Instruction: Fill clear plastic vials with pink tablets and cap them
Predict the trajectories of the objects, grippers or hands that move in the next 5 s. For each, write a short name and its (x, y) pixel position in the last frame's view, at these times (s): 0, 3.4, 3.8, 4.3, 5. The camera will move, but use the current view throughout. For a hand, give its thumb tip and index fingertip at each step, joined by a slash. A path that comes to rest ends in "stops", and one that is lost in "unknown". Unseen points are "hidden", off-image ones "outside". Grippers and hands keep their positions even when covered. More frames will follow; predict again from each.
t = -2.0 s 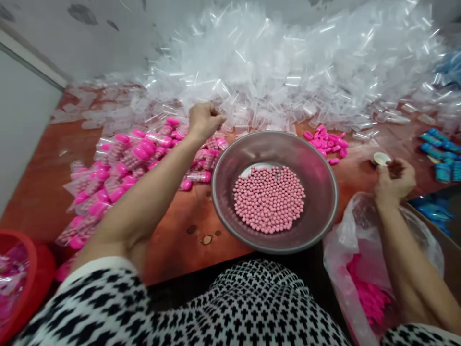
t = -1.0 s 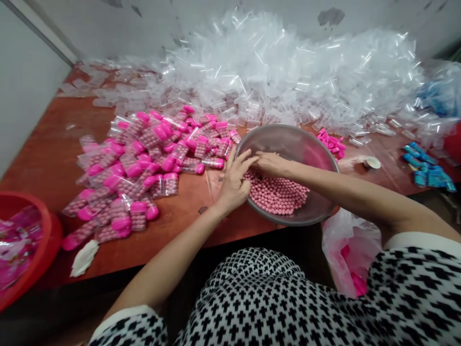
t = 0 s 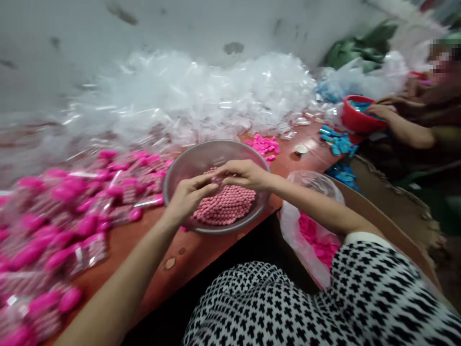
clear plastic vial: (217, 179) (214, 187) (216, 183) (215, 183) (227, 185)
left hand: (224, 185)/(222, 178) (224, 189)/(219, 182) (219, 185)/(215, 179) (217, 184)/(214, 178) (228, 190)/(232, 180)
right hand: (222, 183)/(216, 178) (376, 160)/(370, 158) (277, 161)/(267, 156) (277, 160)/(276, 158) (233, 186)/(231, 178)

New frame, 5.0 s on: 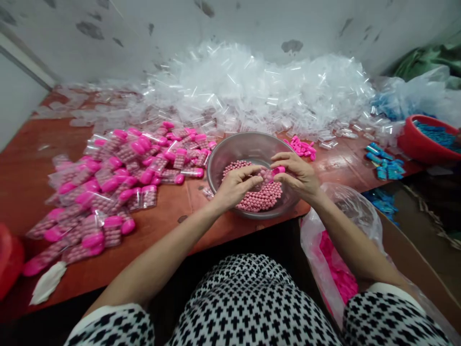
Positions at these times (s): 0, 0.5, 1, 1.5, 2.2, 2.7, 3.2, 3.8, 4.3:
clear plastic vial: (266, 175) (258, 178) (254, 181) (255, 171) (255, 177) hidden hidden hidden hidden
clear plastic vial: hidden hidden hidden hidden hidden hidden hidden (259, 159) (233, 169)
pink vial cap: (278, 171) (265, 174) (260, 181) (262, 166) (265, 175) hidden hidden hidden hidden
left hand: (267, 179)/(270, 171) (259, 182)/(264, 177) (257, 182)/(262, 181) (259, 172)/(261, 165) (259, 177)/(266, 173) unknown
right hand: (273, 177)/(270, 170) (266, 179)/(255, 164) (261, 185)/(248, 173) (279, 178)/(272, 165) (265, 172)/(253, 170) (283, 127)/(278, 125) (287, 132)/(285, 134) (259, 158)/(259, 160) (235, 176)/(227, 170)

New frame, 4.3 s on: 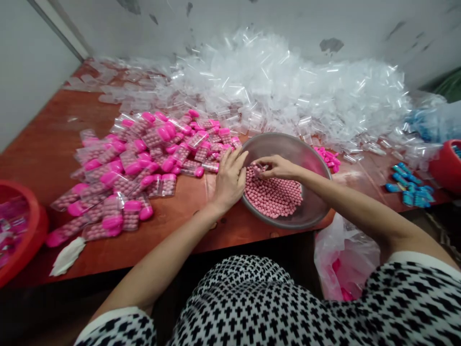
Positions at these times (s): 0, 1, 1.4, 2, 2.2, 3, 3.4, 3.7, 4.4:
clear plastic vial: (256, 170) (282, 174) (280, 172) (282, 175) (283, 174) (288, 174) (283, 184) (285, 180) (289, 187)
pink vial cap: hidden hidden hidden hidden (337, 164) (298, 167) (289, 184) (292, 179) (297, 185)
left hand: (243, 167)/(250, 152) (286, 173)/(279, 166) (287, 172)/(279, 165) (287, 176)/(280, 167) (290, 175)/(282, 168) (291, 180)/(289, 170) (286, 187)/(292, 180) (289, 184)/(292, 174) (292, 187)/(298, 179)
right hand: (258, 178)/(250, 170) (338, 167)/(333, 165) (317, 173)/(317, 170) (323, 177)/(323, 171) (333, 167)/(330, 163) (301, 173)/(294, 160) (297, 188)/(284, 182) (298, 190)/(291, 175) (305, 184)/(288, 185)

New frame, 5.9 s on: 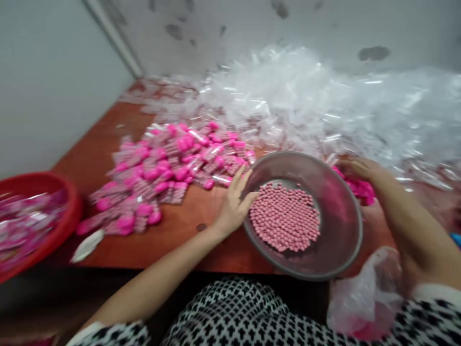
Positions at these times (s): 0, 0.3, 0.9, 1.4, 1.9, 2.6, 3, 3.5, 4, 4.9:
clear plastic vial: hidden (352, 156) (259, 201) (285, 199) (296, 210) (289, 205) (322, 230) (303, 230) (286, 228) (300, 237)
pink vial cap: hidden hidden hidden hidden hidden hidden (368, 222) (320, 225) (295, 230) (312, 237)
left hand: (257, 196)/(253, 173) (255, 225)/(243, 185) (248, 176)/(248, 158) (284, 202)/(289, 186) (296, 219)/(297, 203) (292, 207)/(291, 196) (327, 234)/(326, 220) (307, 239)/(308, 217) (289, 231)/(298, 223) (301, 240)/(307, 229)

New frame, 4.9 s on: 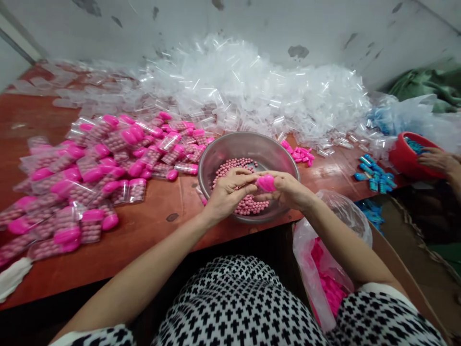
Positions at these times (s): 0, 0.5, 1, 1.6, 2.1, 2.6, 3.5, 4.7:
clear plastic vial: hidden hidden hidden (279, 126) (234, 171) (240, 161) (246, 167) (252, 175)
left hand: (259, 187)/(262, 180) (254, 183)/(260, 180) (188, 139)/(178, 121) (218, 165)/(218, 152) (211, 172)/(218, 156) (236, 164)/(237, 151) (251, 167)/(245, 163) (257, 174)/(255, 168)
right hand: (272, 181)/(254, 180) (256, 177)/(249, 182) (286, 133)/(288, 137) (280, 136)/(279, 122) (238, 173)/(235, 173) (243, 169)/(240, 152) (295, 171)/(289, 168) (298, 164)/(298, 157)

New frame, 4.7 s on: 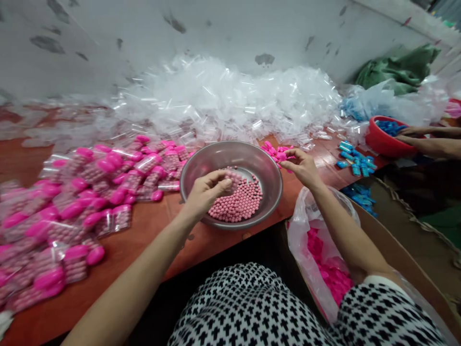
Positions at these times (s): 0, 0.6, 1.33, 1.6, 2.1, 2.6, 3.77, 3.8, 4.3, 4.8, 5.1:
clear plastic vial: (230, 183) (232, 189) (235, 189) (233, 188) (230, 186) (153, 164) hidden hidden hidden hidden hidden
clear plastic vial: hidden hidden hidden hidden hidden hidden (219, 174) (216, 176) (221, 170) (231, 176) (231, 174)
pink vial cap: (282, 157) (239, 188) (242, 184) (239, 183) (236, 181) (156, 156) hidden hidden hidden hidden hidden
left hand: (234, 181)/(234, 175) (232, 190)/(238, 185) (234, 189)/(239, 182) (231, 188)/(236, 182) (229, 184)/(237, 179) (149, 162)/(146, 148) (198, 178)/(205, 168) (198, 178)/(204, 168) (219, 172)/(222, 161) (236, 176)/(234, 172) (235, 175)/(230, 170)
right hand: (277, 163)/(277, 157) (242, 193)/(237, 188) (245, 184)/(235, 181) (238, 182)/(233, 184) (233, 176)/(228, 178) (266, 133)/(263, 134) (225, 174)/(224, 176) (223, 176)/(221, 177) (223, 181)/(218, 169) (276, 156)/(273, 153) (292, 158)/(294, 156)

